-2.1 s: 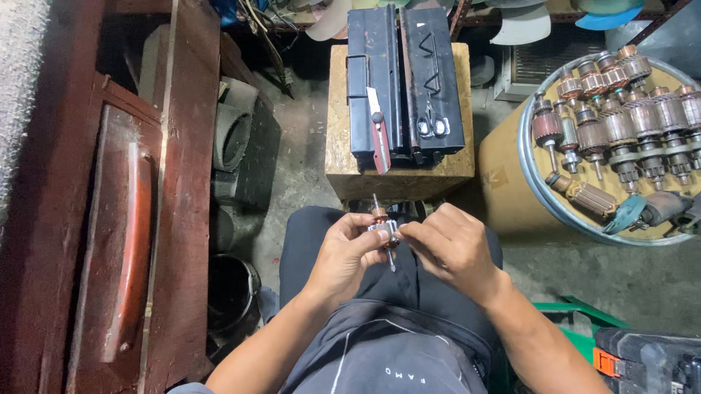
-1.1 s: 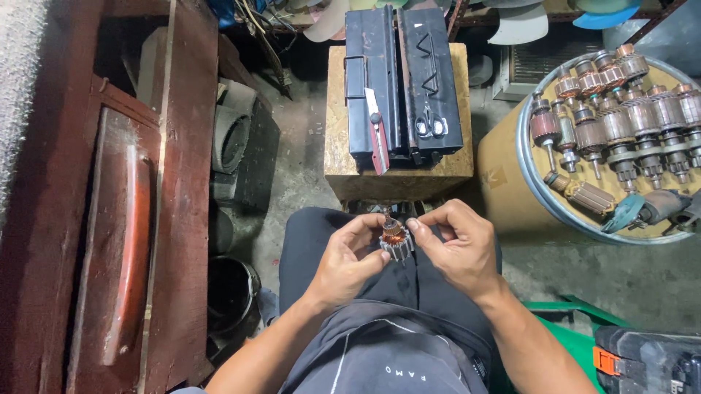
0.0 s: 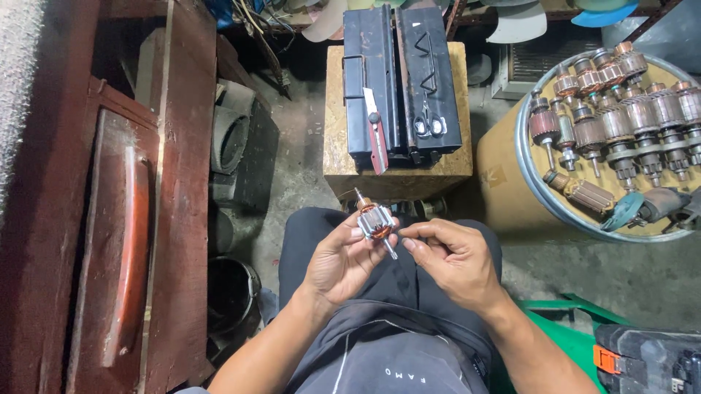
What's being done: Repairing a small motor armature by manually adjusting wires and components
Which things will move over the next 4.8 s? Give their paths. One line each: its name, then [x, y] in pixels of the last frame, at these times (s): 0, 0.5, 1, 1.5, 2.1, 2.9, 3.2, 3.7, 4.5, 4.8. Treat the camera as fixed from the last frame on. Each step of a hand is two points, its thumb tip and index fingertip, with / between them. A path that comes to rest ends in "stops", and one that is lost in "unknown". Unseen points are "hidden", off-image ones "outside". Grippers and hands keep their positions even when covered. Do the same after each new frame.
small copper-wound motor armature: [375, 222] [379, 224] [383, 232] [389, 238] [392, 243] [375, 223] [378, 221] [380, 229] [390, 237] [391, 240]
left hand: [365, 233]/[379, 206] [373, 227]/[376, 216] [391, 235]/[379, 225] [396, 249]/[387, 226] [387, 261]/[390, 230] [366, 236]/[380, 208] [370, 228]/[379, 212] [386, 231]/[378, 221] [391, 251]/[391, 223] [385, 256]/[388, 226]
right hand: [406, 240]/[401, 236] [402, 241]/[395, 240] [404, 230]/[400, 231] [403, 223]/[405, 224] [413, 225]/[420, 228] [404, 241]/[401, 236] [404, 238]/[397, 238] [402, 228]/[398, 233] [404, 221]/[411, 225] [409, 222]/[416, 225]

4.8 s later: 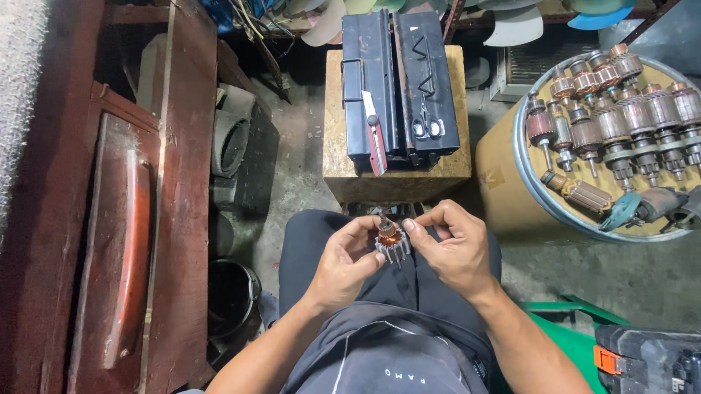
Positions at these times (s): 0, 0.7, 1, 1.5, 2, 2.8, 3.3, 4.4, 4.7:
small copper-wound motor armature: [391, 242] [375, 230] [373, 223] [377, 224] [382, 232] [390, 240] [389, 244] [377, 224] [378, 228]
left hand: [385, 257]/[387, 227] [368, 241]/[381, 211] [362, 236]/[379, 210] [375, 229]/[378, 216] [389, 236]/[379, 223] [387, 256]/[388, 225] [383, 261]/[384, 228] [374, 229]/[374, 216] [382, 230]/[375, 219]
right hand: [409, 224]/[416, 227] [405, 236]/[406, 234] [402, 243]/[399, 237] [402, 245]/[395, 240] [403, 233]/[400, 234] [406, 226]/[411, 228] [411, 227]/[420, 229] [401, 240]/[394, 241] [405, 240]/[398, 244]

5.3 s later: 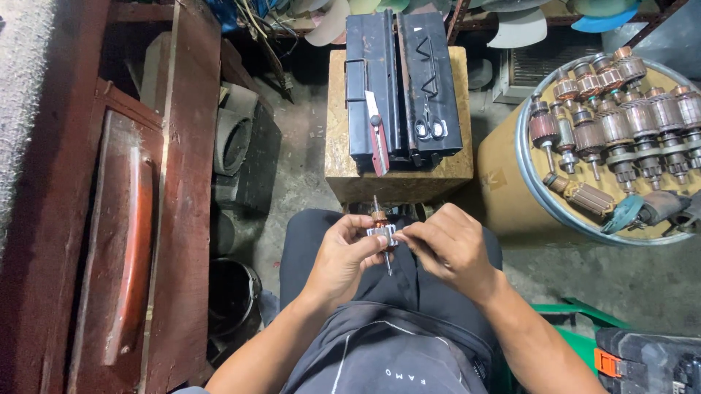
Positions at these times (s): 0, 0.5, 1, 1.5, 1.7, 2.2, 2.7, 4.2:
left hand: [391, 240]/[378, 224] [395, 248]/[384, 222] [389, 254]/[386, 225] [385, 262]/[384, 229] [383, 266]/[381, 230] [365, 236]/[380, 213] [367, 227]/[380, 209] [391, 257]/[388, 228]

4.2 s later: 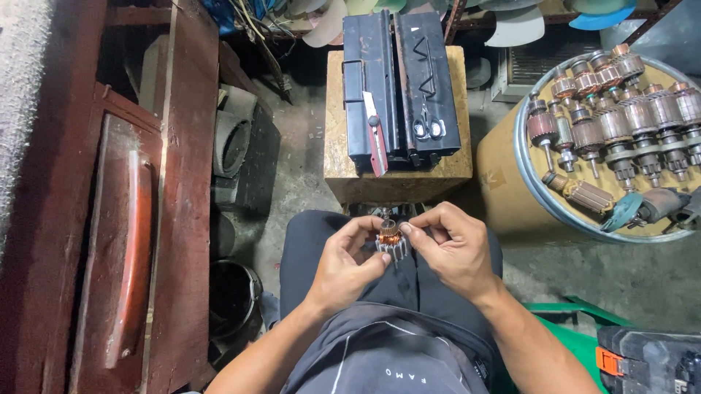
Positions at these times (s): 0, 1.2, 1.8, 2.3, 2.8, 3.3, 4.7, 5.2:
small copper-wound motor armature: [390, 241] [373, 221] [375, 224] [379, 231] [382, 234] [382, 235] [370, 224] [372, 219]
left hand: [391, 257]/[388, 228] [362, 232]/[374, 209] [377, 224]/[368, 215] [386, 237]/[374, 225] [385, 232]/[379, 226] [390, 243]/[379, 226] [361, 235]/[373, 210] [363, 225]/[372, 209]
right hand: [407, 228]/[410, 226] [401, 242]/[397, 237] [401, 238]/[393, 239] [399, 228]/[401, 228] [400, 228]/[399, 225] [397, 221]/[399, 224] [403, 240]/[403, 235] [401, 244]/[396, 238]

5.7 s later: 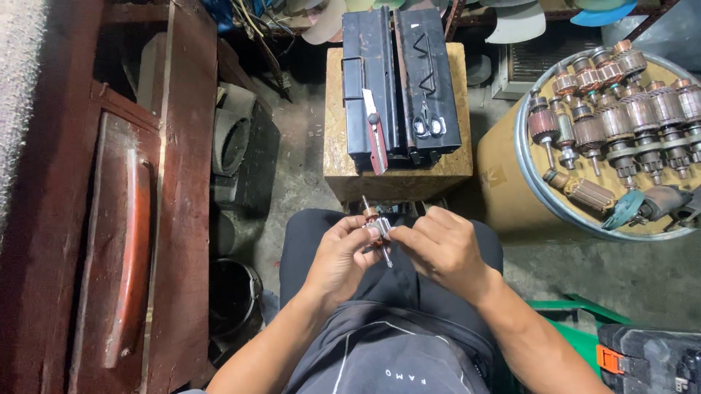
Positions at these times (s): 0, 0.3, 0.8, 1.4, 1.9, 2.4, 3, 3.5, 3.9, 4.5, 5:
small copper-wound motor armature: [377, 229] [380, 232] [384, 236] [389, 239] [384, 242] [374, 227] [373, 221] [376, 226] [381, 232] [384, 238] [389, 240]
left hand: [381, 230]/[372, 222] [387, 237]/[376, 224] [391, 248]/[381, 225] [383, 254]/[381, 224] [378, 258]/[379, 225] [363, 238]/[380, 210] [362, 232]/[377, 209] [377, 228]/[375, 218] [387, 240]/[377, 224] [388, 251]/[380, 224] [384, 257]/[384, 227]
right hand: [402, 231]/[391, 234] [399, 225]/[397, 225] [399, 220]/[400, 221] [405, 224]/[411, 222] [407, 228]/[410, 227] [402, 236]/[399, 232] [401, 243]/[399, 235] [406, 242]/[392, 244] [403, 232]/[397, 234] [401, 227]/[401, 226] [408, 227]/[410, 224]

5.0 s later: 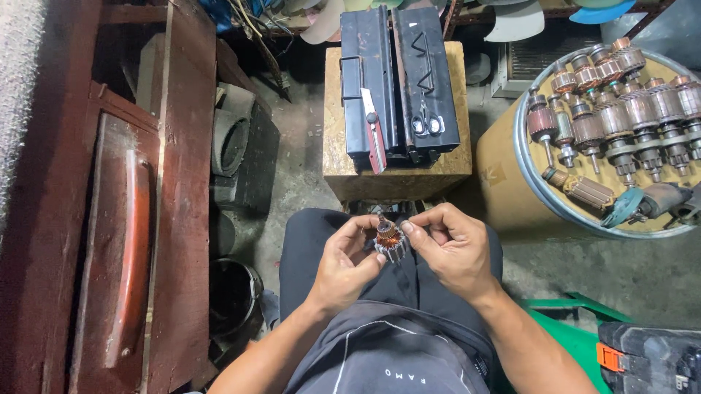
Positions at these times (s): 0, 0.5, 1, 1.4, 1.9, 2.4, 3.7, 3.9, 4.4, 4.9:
small copper-wound motor armature: [390, 241] [387, 244] [372, 227] [371, 222] [375, 224] [379, 230] [389, 244] [387, 244] [375, 228] [374, 223]
left hand: [385, 258]/[385, 228] [380, 261]/[381, 228] [362, 239]/[377, 210] [361, 234]/[376, 209] [372, 228]/[374, 215] [385, 236]/[376, 223] [383, 260]/[384, 230] [381, 262]/[382, 228] [366, 241]/[379, 211] [363, 236]/[377, 209]
right hand: [409, 228]/[411, 224] [408, 230]/[411, 226] [402, 237]/[399, 231] [402, 241]/[396, 236] [404, 242]/[393, 238] [404, 237]/[396, 240] [410, 229]/[414, 228] [409, 231]/[412, 230] [406, 240]/[405, 234] [405, 242]/[400, 238]

